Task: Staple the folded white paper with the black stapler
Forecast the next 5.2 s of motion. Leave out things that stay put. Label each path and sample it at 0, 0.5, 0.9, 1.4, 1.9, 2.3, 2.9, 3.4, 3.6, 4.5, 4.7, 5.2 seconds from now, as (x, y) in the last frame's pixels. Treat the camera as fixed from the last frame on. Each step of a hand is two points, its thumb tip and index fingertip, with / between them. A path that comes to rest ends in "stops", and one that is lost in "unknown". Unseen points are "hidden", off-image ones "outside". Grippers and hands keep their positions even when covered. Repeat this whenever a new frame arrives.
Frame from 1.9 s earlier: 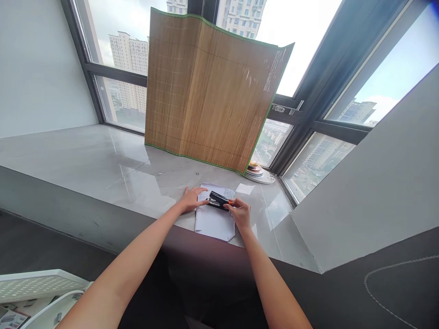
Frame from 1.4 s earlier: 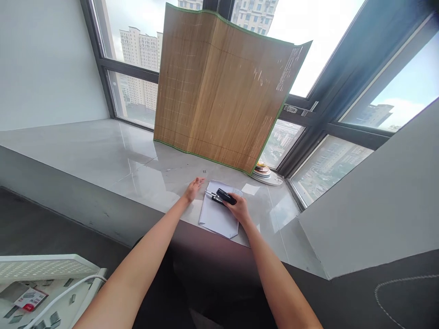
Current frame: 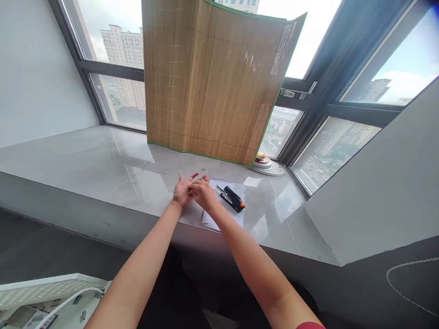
black stapler: (233, 198) (233, 198) (233, 198) (233, 198) (233, 198) (233, 198) (229, 194) (229, 193) (230, 193) (239, 192) (235, 193) (249, 185)
small strip of staples: (225, 182) (259, 176) (262, 182) stops
small strip of staples: (204, 169) (204, 169) (204, 169) (204, 171) (205, 173) (206, 175) (216, 184) (217, 185) (218, 185) hidden hidden hidden
left hand: (181, 171)/(199, 173) (187, 176)/(191, 179) (202, 178)/(202, 183) (207, 172)/(207, 168) (203, 180)/(208, 180) (207, 176)/(208, 177) (221, 185)/(221, 185) (222, 187)/(222, 188) (222, 187)/(223, 189) (226, 192)/(225, 185) (227, 191)/(224, 187) (222, 181)/(219, 184)
right hand: (191, 188)/(186, 191) (257, 177)/(257, 177) (264, 184)/(267, 183) (266, 191)/(264, 194) (265, 191)/(265, 196) (248, 185)/(252, 194) (230, 196)/(229, 191) (230, 197)/(230, 192) (231, 197)/(230, 192) (236, 195)/(235, 191) (232, 195)/(230, 191) (246, 184)/(247, 178)

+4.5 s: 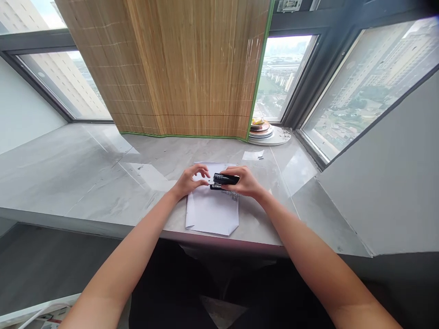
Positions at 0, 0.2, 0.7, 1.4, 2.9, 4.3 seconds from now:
black stapler: (225, 181) (220, 182) (240, 168) (240, 165) (241, 164) (258, 180)
left hand: (210, 182)/(208, 173) (211, 182)/(206, 177) (204, 169)/(202, 172) (203, 167)/(197, 176) (200, 164)/(199, 173) (209, 198)/(208, 187)
right hand: (221, 186)/(220, 181) (214, 188)/(213, 183) (235, 168)/(236, 159) (235, 167)/(236, 159) (236, 166)/(237, 158) (259, 180)/(255, 170)

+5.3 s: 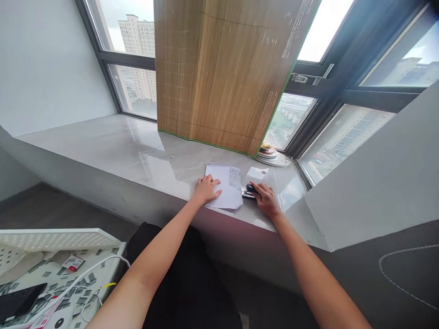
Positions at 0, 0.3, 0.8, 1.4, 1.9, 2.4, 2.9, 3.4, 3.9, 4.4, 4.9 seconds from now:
black stapler: (252, 191) (252, 190) (248, 188) (245, 187) (245, 187) (246, 188) (252, 184) (253, 185) stops
left hand: (221, 190)/(220, 183) (226, 191)/(226, 187) (238, 207)/(244, 195) stops
right hand: (254, 192)/(250, 182) (254, 192)/(249, 181) (250, 190)/(245, 179) (248, 190)/(243, 178) (248, 190)/(241, 179) (248, 191)/(238, 181) (255, 185)/(250, 177) (256, 184)/(254, 176) (256, 186)/(258, 184) stops

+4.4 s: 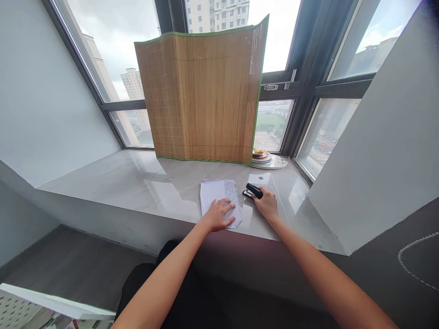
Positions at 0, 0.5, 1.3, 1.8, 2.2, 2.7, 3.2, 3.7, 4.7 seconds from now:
black stapler: (252, 192) (253, 194) (253, 193) (252, 193) (253, 193) (253, 193) (249, 195) (249, 193) (254, 203)
folded white paper: (220, 203) (220, 206) (221, 205) (220, 204) (221, 205) (220, 202) (221, 203) (219, 204) (231, 213)
left hand: (234, 219)/(235, 207) (235, 220)/(235, 208) (235, 220)/(235, 208) (234, 220)/(235, 208) (231, 222)/(235, 210) (234, 206)/(232, 197) (236, 206)/(236, 198) (235, 209)/(233, 198) (217, 193)/(219, 193)
right hand: (253, 195)/(254, 192) (254, 197)/(255, 192) (254, 196)/(254, 191) (253, 196)/(253, 191) (253, 195)/(252, 190) (252, 195)/(251, 191) (248, 195)/(248, 190) (247, 194)/(248, 188) (253, 206)/(252, 197)

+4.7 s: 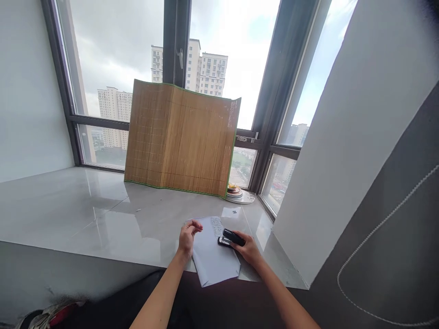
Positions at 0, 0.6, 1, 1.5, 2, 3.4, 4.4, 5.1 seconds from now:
black stapler: (232, 239) (229, 247) (238, 241) (204, 236) stops
folded white paper: (214, 250) (224, 255) (235, 247) (235, 245) (194, 235) (198, 241) (201, 240) (203, 238)
left hand: (198, 228)/(199, 228) (187, 232)/(181, 239) (187, 233)/(181, 239) (189, 237)/(184, 243) (192, 253)/(193, 262) (181, 225)/(175, 236) (185, 229)/(192, 230) (186, 229)/(191, 231)
right hand: (231, 243)/(230, 233) (231, 251)/(229, 239) (240, 241)/(241, 234) (228, 222)/(232, 213) (191, 216)/(197, 207) (209, 216)/(207, 219) (209, 234)/(208, 229) (214, 229)/(212, 230)

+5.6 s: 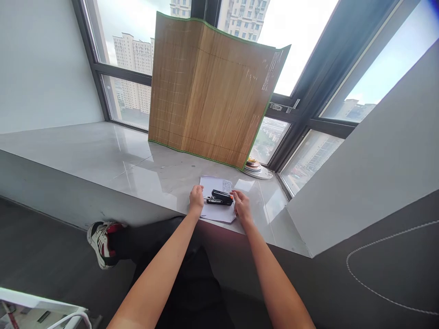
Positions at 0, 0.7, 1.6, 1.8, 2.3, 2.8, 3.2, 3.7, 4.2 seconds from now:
black stapler: (220, 197) (210, 198) (222, 195) stops
small strip of staples: hidden hidden (198, 191) (204, 188) (227, 181) (254, 182) stops
small strip of staples: (195, 165) (195, 165) (195, 165) (195, 165) (195, 165) (195, 165) (195, 165) (197, 170) (200, 176)
left hand: (199, 187)/(204, 188) (192, 185)/(198, 182) (193, 183)/(199, 181) (197, 178)/(207, 178) (196, 179)/(203, 178) (192, 181)/(193, 190) (190, 168)/(187, 171) (195, 168)/(196, 169) (203, 177)/(202, 177)
right hand: (233, 192)/(231, 192) (217, 202)/(207, 201) (221, 196)/(225, 195) (220, 191)/(220, 186) (228, 180)/(228, 180) (255, 182)/(255, 184) (252, 192)/(250, 197) (252, 192)/(251, 197) (244, 186)/(243, 194)

